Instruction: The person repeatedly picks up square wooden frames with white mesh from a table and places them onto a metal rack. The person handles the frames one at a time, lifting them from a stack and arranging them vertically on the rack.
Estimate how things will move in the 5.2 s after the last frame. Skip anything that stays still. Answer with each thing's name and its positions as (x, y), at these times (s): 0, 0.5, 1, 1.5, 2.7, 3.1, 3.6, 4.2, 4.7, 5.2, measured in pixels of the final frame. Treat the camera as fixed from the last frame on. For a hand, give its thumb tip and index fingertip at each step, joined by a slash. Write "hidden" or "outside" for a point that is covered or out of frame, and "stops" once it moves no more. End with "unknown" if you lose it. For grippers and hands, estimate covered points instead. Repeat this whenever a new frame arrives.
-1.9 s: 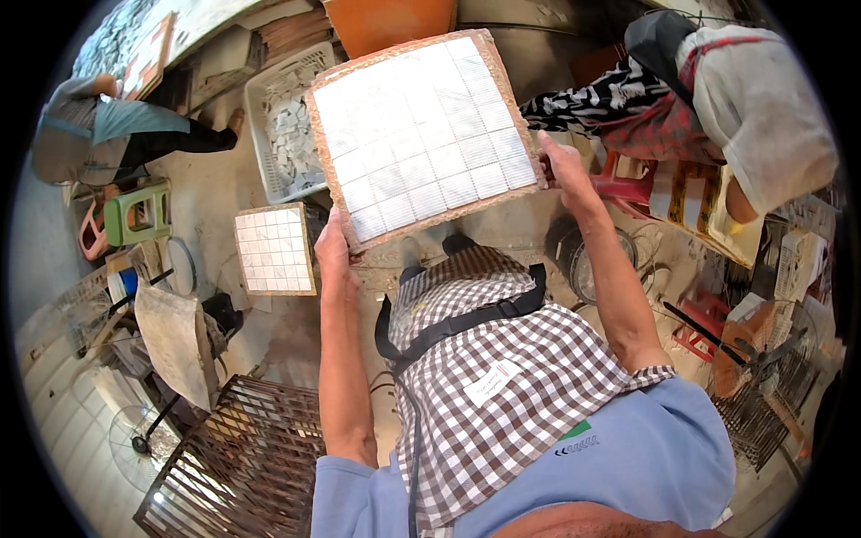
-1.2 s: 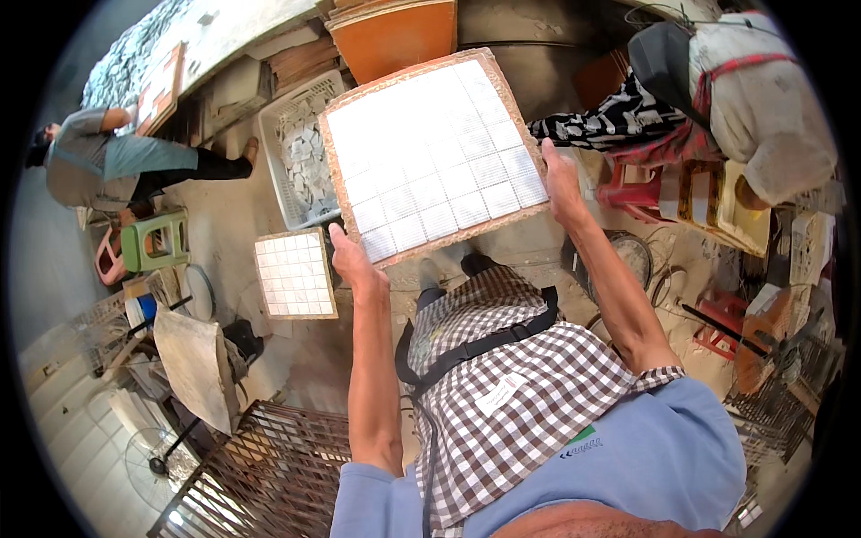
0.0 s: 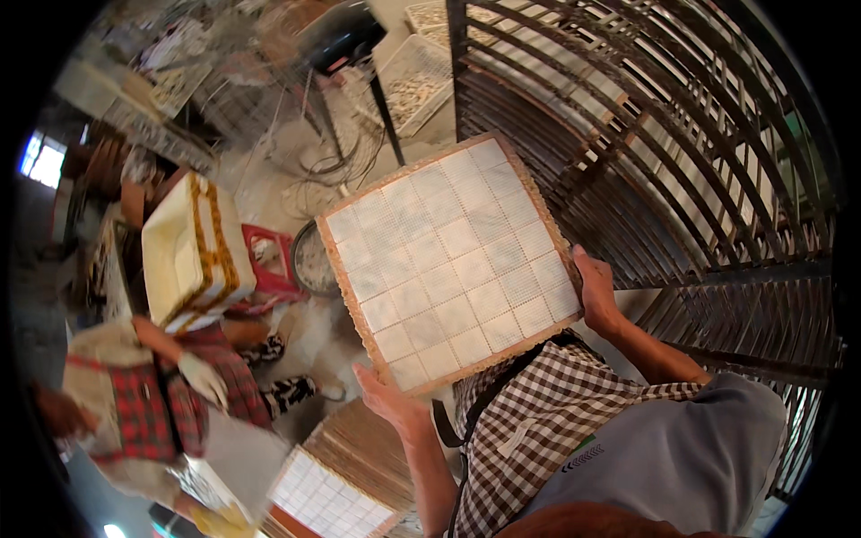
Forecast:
square wooden board with white mesh tiles: (448, 262) (453, 223) (476, 175) (482, 134) (508, 84) (512, 72) hidden hidden hidden hidden
left hand: (365, 370)/(381, 354) (323, 298)/(356, 288) (335, 181)/(366, 192) (346, 115)/(373, 130) (405, 77)/(423, 75) (411, 69)/(431, 71) (478, 247)/(479, 246) (508, 341)/(505, 336) (505, 361)/(505, 361) (474, 399)/(477, 398)
right hand: (579, 248)/(567, 272) (590, 253)/(569, 264) (599, 248)/(576, 249) (600, 192)/(583, 189) (602, 165)/(591, 157) (608, 152)/(594, 143) (532, 276)/(525, 276) (557, 316)/(549, 313) (547, 310)/(543, 309) (500, 326)/(491, 325)

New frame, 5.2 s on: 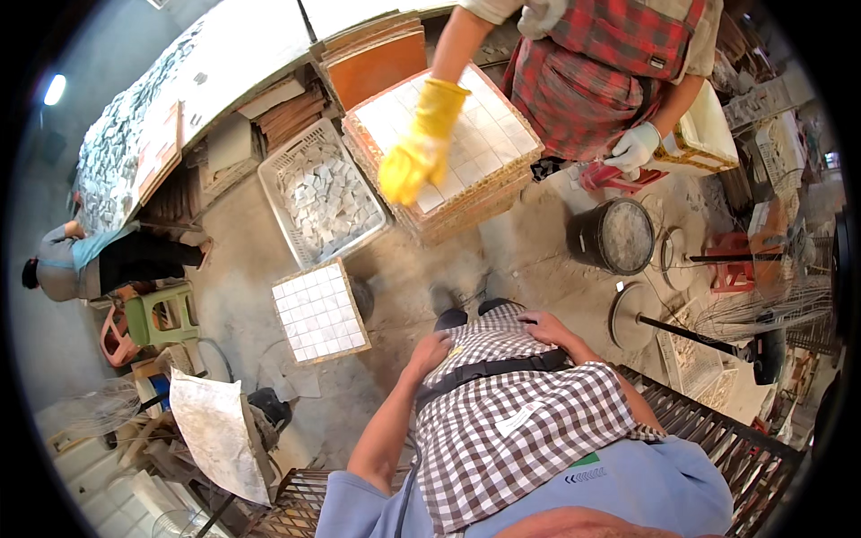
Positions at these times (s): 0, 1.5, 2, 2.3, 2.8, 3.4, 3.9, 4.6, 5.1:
square wooden board with white mesh tiles: (451, 137) (451, 137) (451, 137) (433, 160) (436, 167) (432, 169) (428, 169) (446, 158) (530, 232)
left hand: (450, 340)/(449, 340) (398, 313)/(388, 311) (406, 259)/(391, 244) (402, 270)/(383, 253) (387, 262)/(380, 256) (374, 261)/(372, 260) (356, 231)/(372, 233) (354, 239)/(377, 229) (418, 242)/(431, 262)
right hand: (526, 327)/(519, 316) (538, 274)/(541, 277) (546, 173)/(555, 161) (537, 176)/(541, 166) (542, 176)/(542, 176) (548, 169)/(544, 176) (524, 137)/(509, 155) (572, 155)/(554, 165) (628, 310)/(611, 305)

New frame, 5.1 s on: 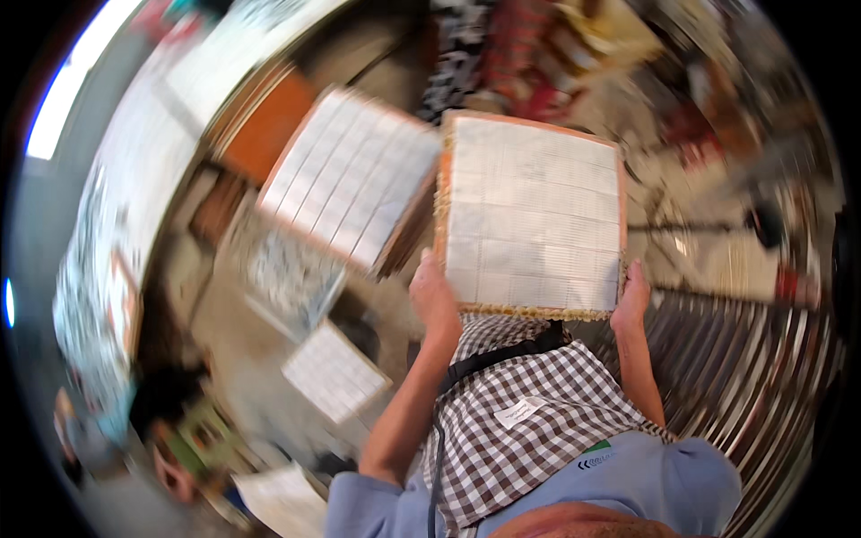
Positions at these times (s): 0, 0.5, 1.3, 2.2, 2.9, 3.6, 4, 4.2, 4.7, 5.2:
square wooden board with white mesh tiles: (533, 215) (582, 187) (741, 283) (739, 280) (737, 259) (742, 255) (740, 251) (740, 251) (725, 286) hidden
left hand: (423, 253)/(438, 267) (408, 272)/(389, 255) (664, 203)/(655, 214) (701, 187)/(689, 196) (718, 184)/(709, 189) (720, 192)/(718, 198) (720, 192)/(716, 200) (720, 196)/(712, 205) (542, 309)/(527, 302) (500, 332)/(494, 318)
right hand: (636, 259)/(619, 258) (629, 234)/(609, 251) (704, 350)/(693, 340) (711, 348)/(702, 336) (717, 334)/(713, 322) (723, 326)/(721, 318) (723, 326)/(721, 318) (720, 329)/(713, 317) (574, 326)/(567, 315) (557, 344)/(551, 343)

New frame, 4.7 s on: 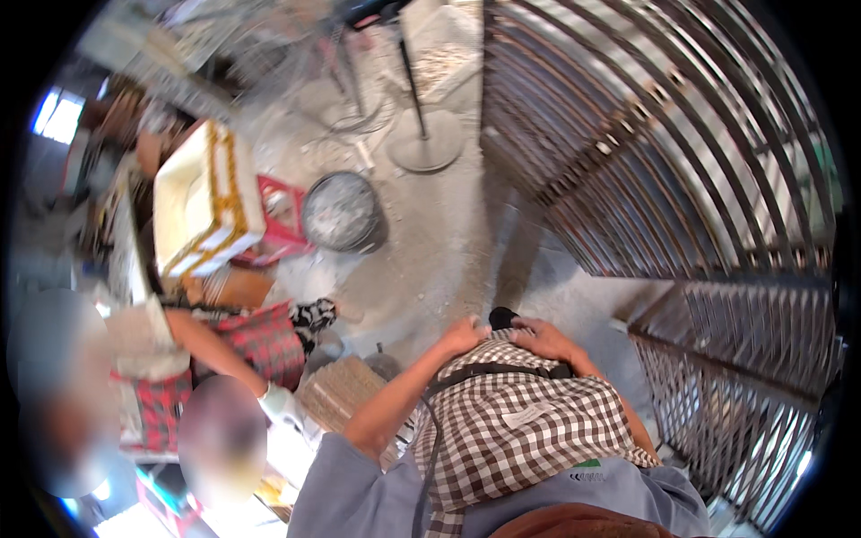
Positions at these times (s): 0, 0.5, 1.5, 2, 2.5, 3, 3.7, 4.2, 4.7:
left hand: (492, 327)/(483, 322) (469, 359)/(466, 346) (422, 350)/(420, 349) (427, 355)/(427, 355) (430, 354)/(429, 353) (432, 353)/(431, 356) (430, 357)/(430, 358) (420, 359)/(415, 360) (390, 350)/(389, 349)
right hand: (520, 334)/(519, 323) (525, 353)/(525, 353) (482, 341)/(484, 340) (486, 343)/(488, 344) (484, 340)/(487, 344) (484, 343)/(488, 342) (486, 352)/(477, 348) (497, 344)/(488, 348) (533, 295)/(531, 302)

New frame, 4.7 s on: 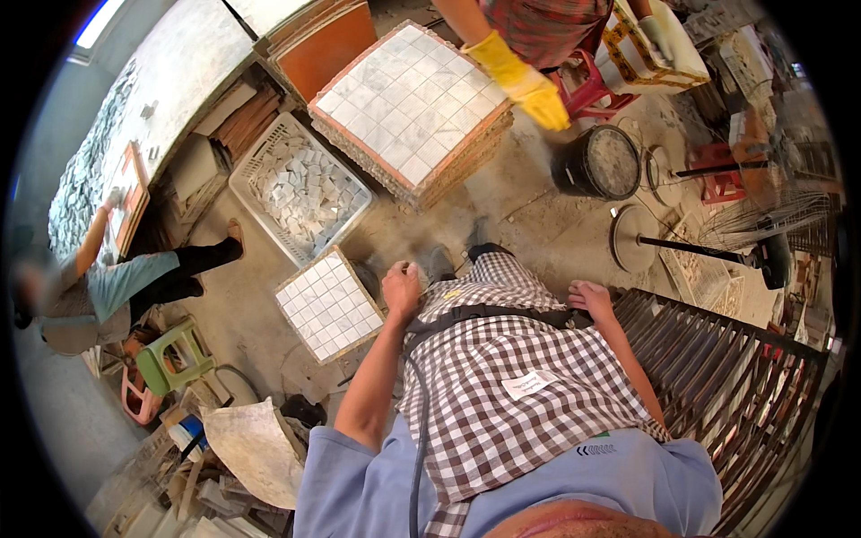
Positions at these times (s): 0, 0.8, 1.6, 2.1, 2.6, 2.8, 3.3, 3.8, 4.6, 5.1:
square wooden board with white mesh tiles: (410, 104) (434, 144) (437, 156) (446, 153) (473, 156) (521, 220) (593, 238) (586, 217) (689, 212) (719, 188)
left hand: (413, 266)/(406, 264) (421, 265)/(400, 244) (394, 255)/(394, 250) (387, 227)/(401, 221) (388, 240)/(409, 231) (412, 270)/(428, 271) (493, 267)/(498, 266) (433, 242)/(445, 237) (595, 101)/(600, 126) (672, 57)/(663, 80)
right hand: (581, 281)/(571, 284) (552, 149)/(556, 134) (554, 143)/(548, 149) (545, 118)/(530, 135) (606, 158)/(584, 166) (635, 270)/(611, 266) (666, 305)/(647, 312) (676, 313)/(651, 313) (696, 348)/(684, 336) (719, 325)/(713, 304)

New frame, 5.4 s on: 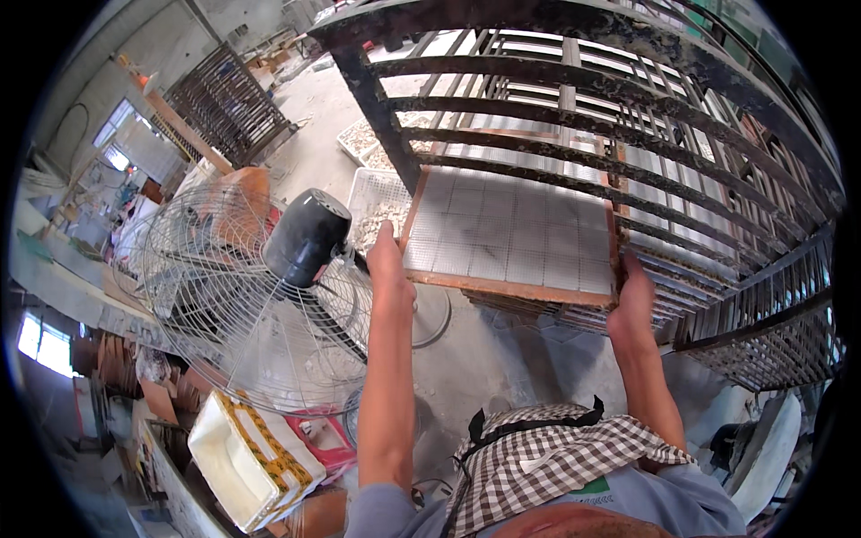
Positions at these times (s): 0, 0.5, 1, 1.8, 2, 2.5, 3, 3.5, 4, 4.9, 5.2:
square wooden board with white mesh tiles: (511, 222) (511, 182) (518, 174) (521, 173) (521, 173) hidden hidden hidden hidden hidden hidden
left hand: (386, 222)/(403, 229) (391, 177)/(410, 188) (397, 201)/(415, 197) (401, 218)/(421, 224) (469, 361)/(467, 359) (515, 479)/(506, 470) (516, 485)/(514, 483) (515, 494)/(510, 493) (504, 500)/(494, 496) (480, 506)/(475, 504) (477, 506)/(473, 501)
right hand: (631, 252)/(616, 247) (622, 224)/(607, 220) (607, 234)/(585, 234) (585, 269)/(568, 271) (538, 385)/(535, 379) (569, 444)/(567, 438) (572, 443)/(573, 442) (548, 423)/(545, 415) (511, 431)/(513, 428) (509, 421)/(512, 421) (508, 425)/(512, 426)

